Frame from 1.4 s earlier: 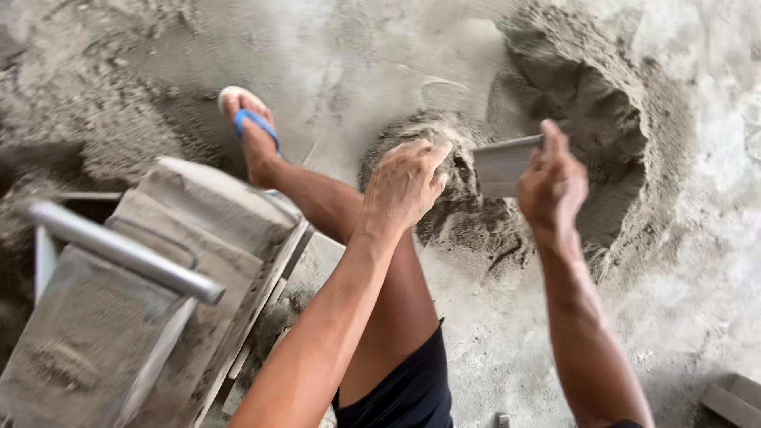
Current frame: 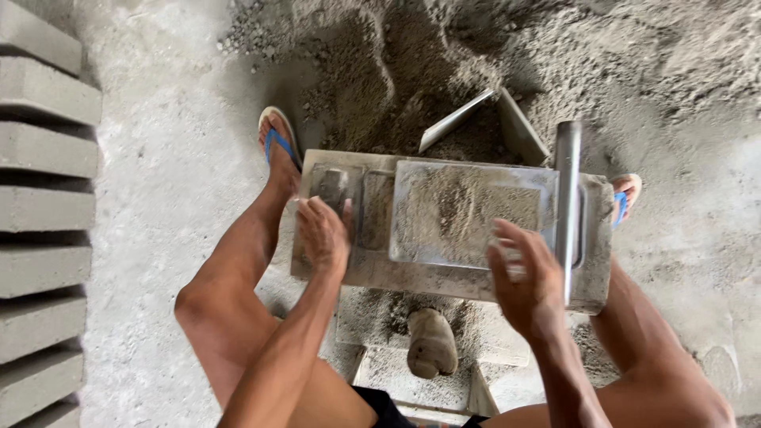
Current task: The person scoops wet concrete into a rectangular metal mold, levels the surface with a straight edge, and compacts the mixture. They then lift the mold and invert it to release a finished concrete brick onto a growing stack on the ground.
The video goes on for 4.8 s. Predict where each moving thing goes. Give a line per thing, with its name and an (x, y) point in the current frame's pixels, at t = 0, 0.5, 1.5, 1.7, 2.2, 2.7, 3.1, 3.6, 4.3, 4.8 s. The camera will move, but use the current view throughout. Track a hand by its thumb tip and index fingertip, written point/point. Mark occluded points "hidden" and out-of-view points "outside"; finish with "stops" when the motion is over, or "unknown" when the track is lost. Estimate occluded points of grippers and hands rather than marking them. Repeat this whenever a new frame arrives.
steel pipe: (567, 210) (560, 215) (556, 280) (576, 287) (501, 287) (502, 266) (493, 270) (490, 263) stops
rectangular press plate with handle: (332, 202) (447, 204) (462, 214) (463, 213) (465, 213) (462, 219) (458, 217) (457, 223) (460, 212) (461, 216)
left hand: (349, 206)/(319, 212) (468, 237)/(450, 195) (505, 249)/(495, 198) (507, 247)/(497, 194) (450, 258)/(442, 189) stops
right hand: (500, 257)/(504, 230) (589, 248)/(567, 261) (583, 295)/(585, 277) (602, 272)/(599, 255) (497, 244)/(489, 261) (492, 218)/(477, 243) (474, 233)/(467, 272) (475, 236)/(475, 261) (491, 238)/(481, 259) (487, 228)/(474, 253)

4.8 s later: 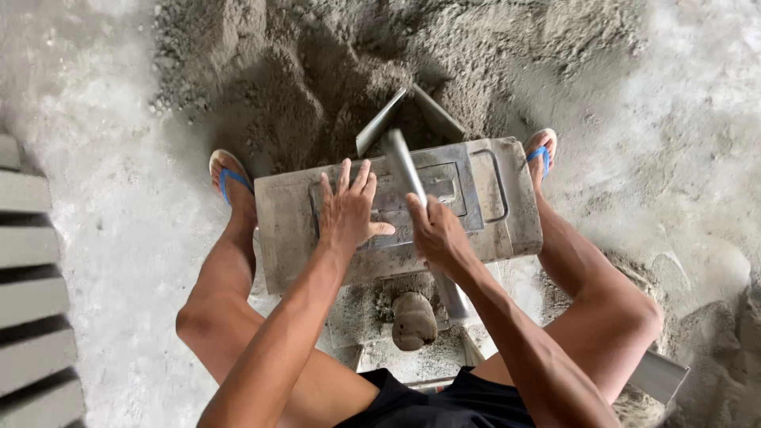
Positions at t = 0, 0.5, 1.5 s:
steel pipe: (426, 226) (423, 236) (521, 194)
left hand: (395, 236)/(372, 181) (393, 239)/(372, 182) (318, 186)/(319, 207)
right hand: (412, 200)/(412, 225) (413, 215)/(418, 234) (506, 198)/(525, 190)

